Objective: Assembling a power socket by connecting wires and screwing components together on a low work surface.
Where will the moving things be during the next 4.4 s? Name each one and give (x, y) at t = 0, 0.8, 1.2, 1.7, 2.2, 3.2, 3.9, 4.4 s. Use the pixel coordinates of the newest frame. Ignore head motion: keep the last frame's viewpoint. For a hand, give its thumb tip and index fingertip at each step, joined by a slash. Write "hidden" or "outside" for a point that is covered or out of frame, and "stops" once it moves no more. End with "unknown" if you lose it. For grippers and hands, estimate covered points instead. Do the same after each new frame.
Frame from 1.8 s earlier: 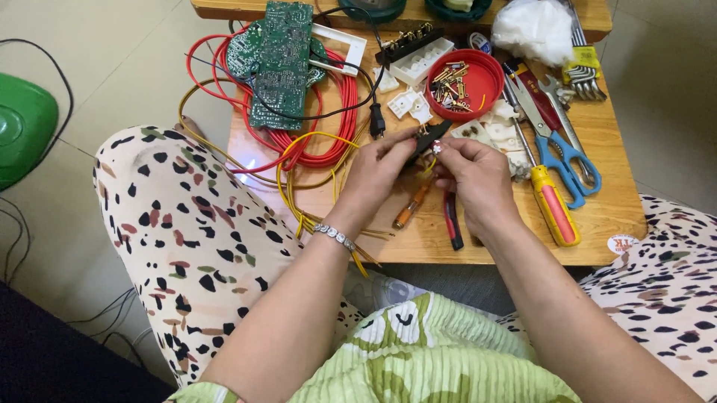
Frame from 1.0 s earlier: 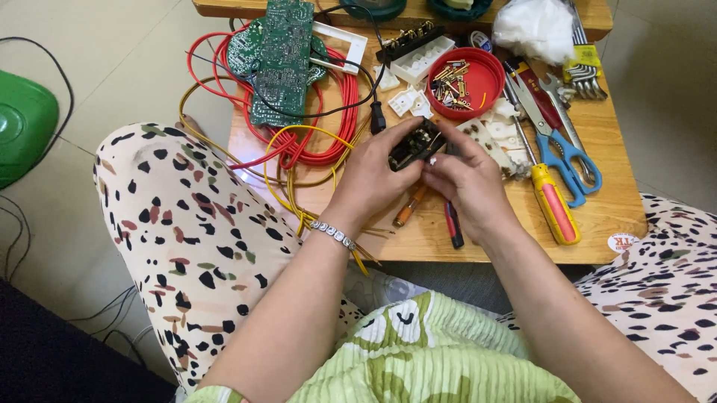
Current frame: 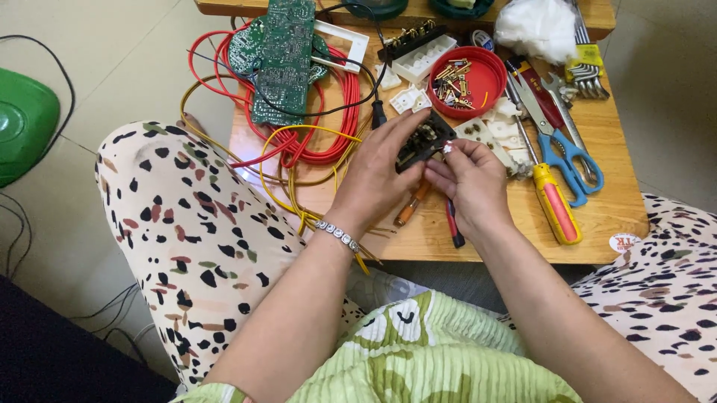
black power socket with yellow wiring: (423, 141) (424, 130) (406, 133) (402, 124) (390, 124) (385, 120) (393, 120) (398, 121)
orange tester screwdriver: (412, 203) (412, 203) (412, 203) (412, 203) (412, 203) (450, 191) (448, 174) (448, 174)
left hand: (420, 170)/(429, 110) (410, 139)/(409, 162) (403, 135)/(397, 157) (402, 135)/(397, 144) (386, 131)/(383, 127) (377, 127)/(372, 116) (385, 131)/(384, 119) (390, 130)/(389, 121)
right hand: (450, 147)/(451, 144) (452, 141)/(456, 141) (426, 156)/(430, 155) (434, 157)/(436, 155) (435, 184)/(437, 181) (446, 191)/(442, 176) (450, 180)/(443, 174) (452, 180)/(443, 177)

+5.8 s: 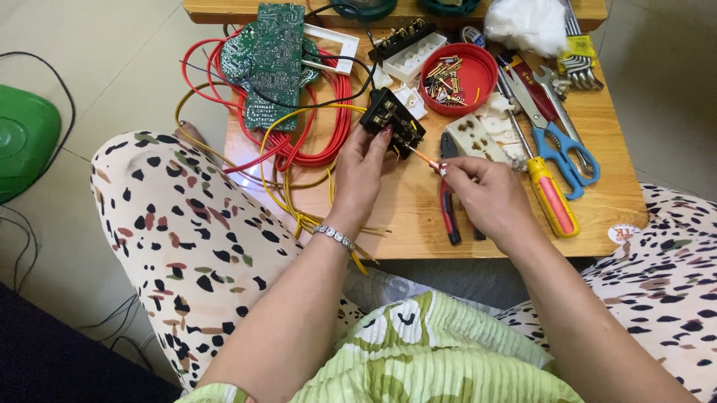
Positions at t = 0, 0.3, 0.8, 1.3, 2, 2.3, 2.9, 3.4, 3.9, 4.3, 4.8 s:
orange tester screwdriver: (441, 171) (442, 172) (445, 168) (445, 169) (446, 170) (444, 169) (443, 170) (444, 185) (410, 227) stops
right hand: (450, 178)/(441, 171) (445, 181)/(439, 168) (454, 176)/(438, 160) (453, 177)/(441, 168) (448, 187)/(442, 166) (444, 183)/(440, 168) (446, 187)/(442, 166) (450, 195)/(439, 179) (411, 174)/(421, 155) (406, 172)/(414, 164) (418, 162)/(421, 167)

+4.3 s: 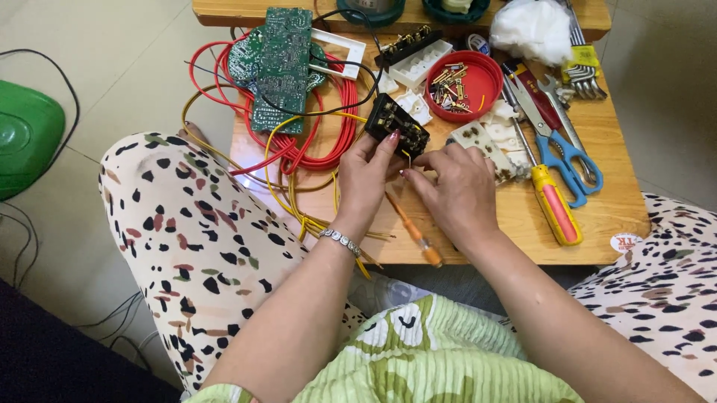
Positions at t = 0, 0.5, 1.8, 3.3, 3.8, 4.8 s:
left hand: (394, 139)/(390, 131) (392, 137)/(391, 125) (410, 140)/(408, 126) (408, 143)/(410, 132) (406, 144)/(408, 136) (399, 136)/(397, 132)
right hand: (411, 174)/(419, 166) (423, 163)/(425, 168) (428, 147)/(431, 142) (436, 145)/(439, 141) (438, 149)/(442, 146) (430, 154)/(433, 153)

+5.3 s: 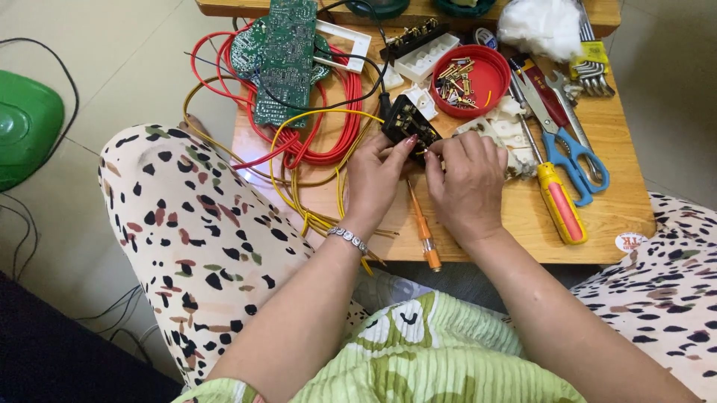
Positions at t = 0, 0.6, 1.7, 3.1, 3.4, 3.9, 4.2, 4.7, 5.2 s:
left hand: (414, 145)/(413, 139) (416, 147)/(414, 147) (401, 139)/(402, 139) (398, 138)/(401, 146) (397, 137)/(400, 145) (395, 135)/(397, 143) (403, 138)/(402, 139) stops

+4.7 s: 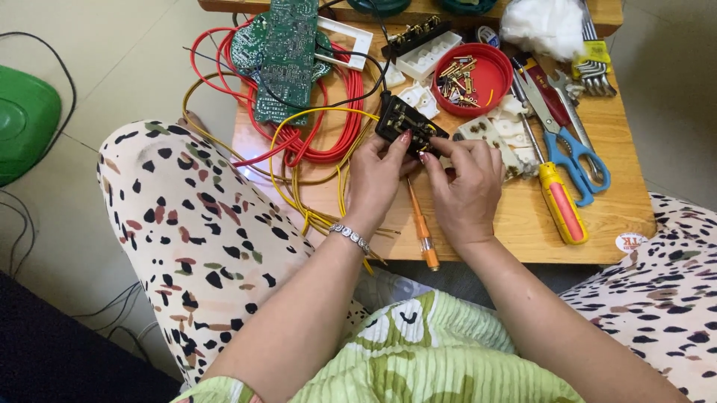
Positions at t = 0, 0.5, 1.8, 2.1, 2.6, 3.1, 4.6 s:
black power socket with yellow wiring: (411, 127) (410, 127) (398, 118) (391, 117) (396, 121) (392, 120) (401, 116)
orange tester screwdriver: (421, 225) (421, 225) (421, 225) (421, 225) (424, 226) (446, 191) (449, 165)
left hand: (404, 138)/(404, 137) (403, 138)/(404, 136) (393, 127)/(388, 123) (386, 125)/(380, 116) (398, 136)/(387, 121) (392, 141)/(383, 121) (409, 145)/(399, 124)
right hand: (425, 156)/(432, 141) (426, 156)/(435, 142) (434, 152)/(432, 151) (430, 161)/(438, 161) (416, 207)/(428, 211) (438, 185)/(438, 173) (449, 169)/(446, 160)

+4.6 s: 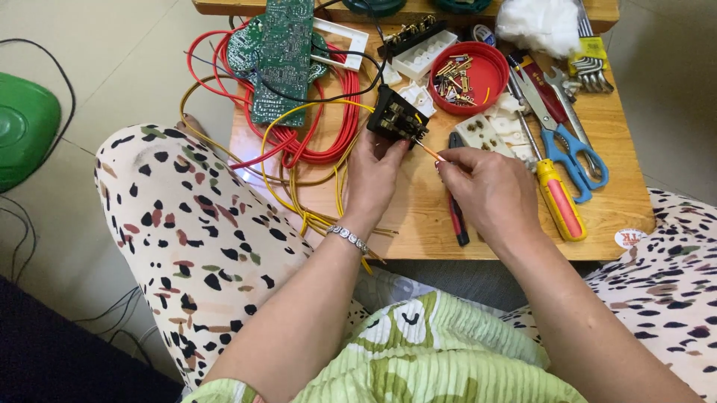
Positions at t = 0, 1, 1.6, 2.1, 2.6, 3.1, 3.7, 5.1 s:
orange tester screwdriver: (446, 163) (441, 170) (447, 170) (453, 184) (443, 176) (446, 179) (443, 168) (439, 173)
right hand: (446, 167)/(443, 159) (440, 175)/(441, 173) (451, 164)/(440, 165) (441, 164)/(432, 169) (432, 179)/(435, 162) (445, 167)/(434, 156) (442, 176)/(436, 160) (442, 173)/(434, 172)

